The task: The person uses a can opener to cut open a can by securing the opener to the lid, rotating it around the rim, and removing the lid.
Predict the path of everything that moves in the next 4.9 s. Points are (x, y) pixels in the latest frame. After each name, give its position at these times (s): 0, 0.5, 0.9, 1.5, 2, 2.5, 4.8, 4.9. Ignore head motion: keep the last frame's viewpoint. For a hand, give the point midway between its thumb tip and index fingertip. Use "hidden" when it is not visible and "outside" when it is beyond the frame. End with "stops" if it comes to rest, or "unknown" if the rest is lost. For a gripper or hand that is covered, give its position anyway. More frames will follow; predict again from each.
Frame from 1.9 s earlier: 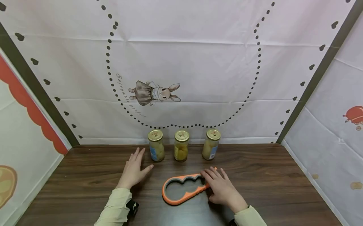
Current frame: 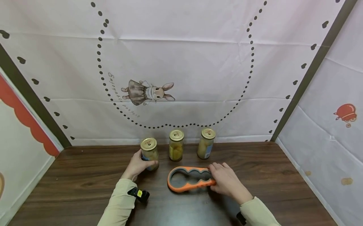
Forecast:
orange and grey jar opener: (192, 179) (201, 169) (200, 158) (179, 159) (176, 164) (177, 166) (182, 176) (185, 172)
glass jar of pale fruit with blue label: (150, 157) (154, 162) (158, 167) (173, 178) (177, 181) (175, 183) hidden hidden
gold jar lid: (149, 144) (152, 148) (156, 153) (172, 160) (178, 164) (176, 167) (184, 172) (186, 170)
left hand: (147, 154) (150, 159) (155, 164) (170, 173) (174, 176) (173, 179) unknown
right hand: (202, 177) (211, 172) (210, 164) (192, 164) (189, 167) (196, 173) (193, 166) (195, 165)

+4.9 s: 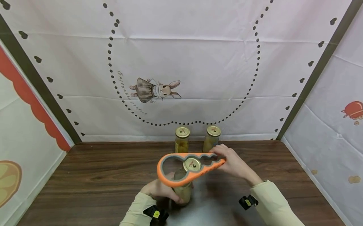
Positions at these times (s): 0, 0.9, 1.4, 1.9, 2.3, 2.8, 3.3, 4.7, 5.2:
orange and grey jar opener: (191, 168) (214, 161) (216, 164) (217, 163) (217, 166) (213, 166) (207, 161) (190, 165) (189, 165)
glass jar of pale fruit with blue label: hidden (167, 160) (162, 151) (160, 142) stops
gold jar lid: (192, 165) (214, 160) (215, 163) (216, 163) (216, 165) (212, 165) (207, 160) (190, 165) (188, 164)
right hand: (201, 161) (226, 168) (228, 172) (228, 172) (229, 174) (225, 173) (218, 169) (203, 172) (201, 171)

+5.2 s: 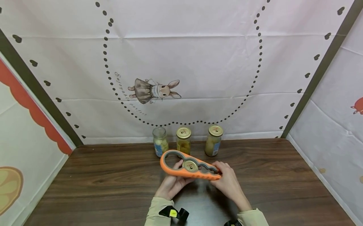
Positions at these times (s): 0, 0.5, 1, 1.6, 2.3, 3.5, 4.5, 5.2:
orange and grey jar opener: (191, 166) (190, 166) (197, 163) (208, 161) (215, 163) (220, 166) (223, 168) (224, 170)
gold jar lid: (190, 166) (189, 166) (183, 169) (173, 169) (164, 168) (162, 164) hidden (159, 166)
right hand: (203, 173) (203, 173) (208, 172) (220, 171) (225, 175) (230, 178) (235, 181) (235, 183)

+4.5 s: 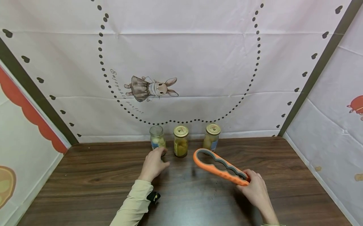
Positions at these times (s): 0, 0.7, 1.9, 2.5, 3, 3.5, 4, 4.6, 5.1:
orange and grey jar opener: (221, 167) (221, 169) (226, 162) (212, 149) (196, 146) (191, 147) (192, 148) (193, 153) (193, 159)
glass jar of yellow fruit: (181, 145) (181, 144) (181, 147) (184, 154) (187, 159) (189, 162) (189, 163) (191, 169) (191, 172)
gold jar lid: (181, 131) (181, 131) (182, 135) (184, 140) (187, 144) (191, 147) (190, 148) (192, 152) (193, 158)
left hand: (162, 156) (173, 144) (178, 141) (181, 149) (184, 155) (188, 157) (188, 157) (190, 163) unknown
right hand: (232, 179) (232, 182) (236, 175) (225, 159) (212, 154) (207, 153) (206, 155) stops

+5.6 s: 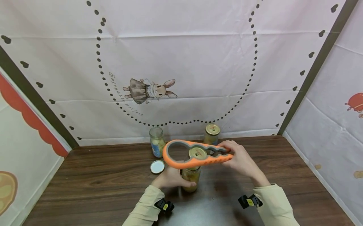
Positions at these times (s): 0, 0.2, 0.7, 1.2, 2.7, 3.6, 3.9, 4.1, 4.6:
orange and grey jar opener: (197, 154) (202, 150) (217, 149) (228, 158) (237, 163) (237, 166) stops
glass jar of yellow fruit: (191, 176) (190, 174) (184, 167) (183, 160) (184, 144) stops
gold jar lid: (197, 153) (202, 150) (216, 148) (227, 156) (235, 162) stops
left hand: (192, 168) (187, 172) (183, 168) (182, 159) (180, 140) (176, 135) (175, 136) (174, 139) (171, 151)
right hand: (209, 155) (214, 154) (228, 158) (238, 167) (245, 175) (246, 179) stops

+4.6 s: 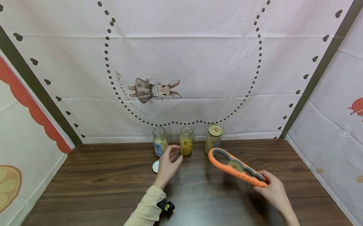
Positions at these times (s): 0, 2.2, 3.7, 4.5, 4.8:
orange and grey jar opener: (237, 168) (203, 165) (223, 163) (229, 166) (229, 167)
gold jar lid: (235, 166) (203, 164) (194, 168) (189, 162) (190, 163)
right hand: (246, 180) (215, 172) (232, 174) (237, 178) (238, 179)

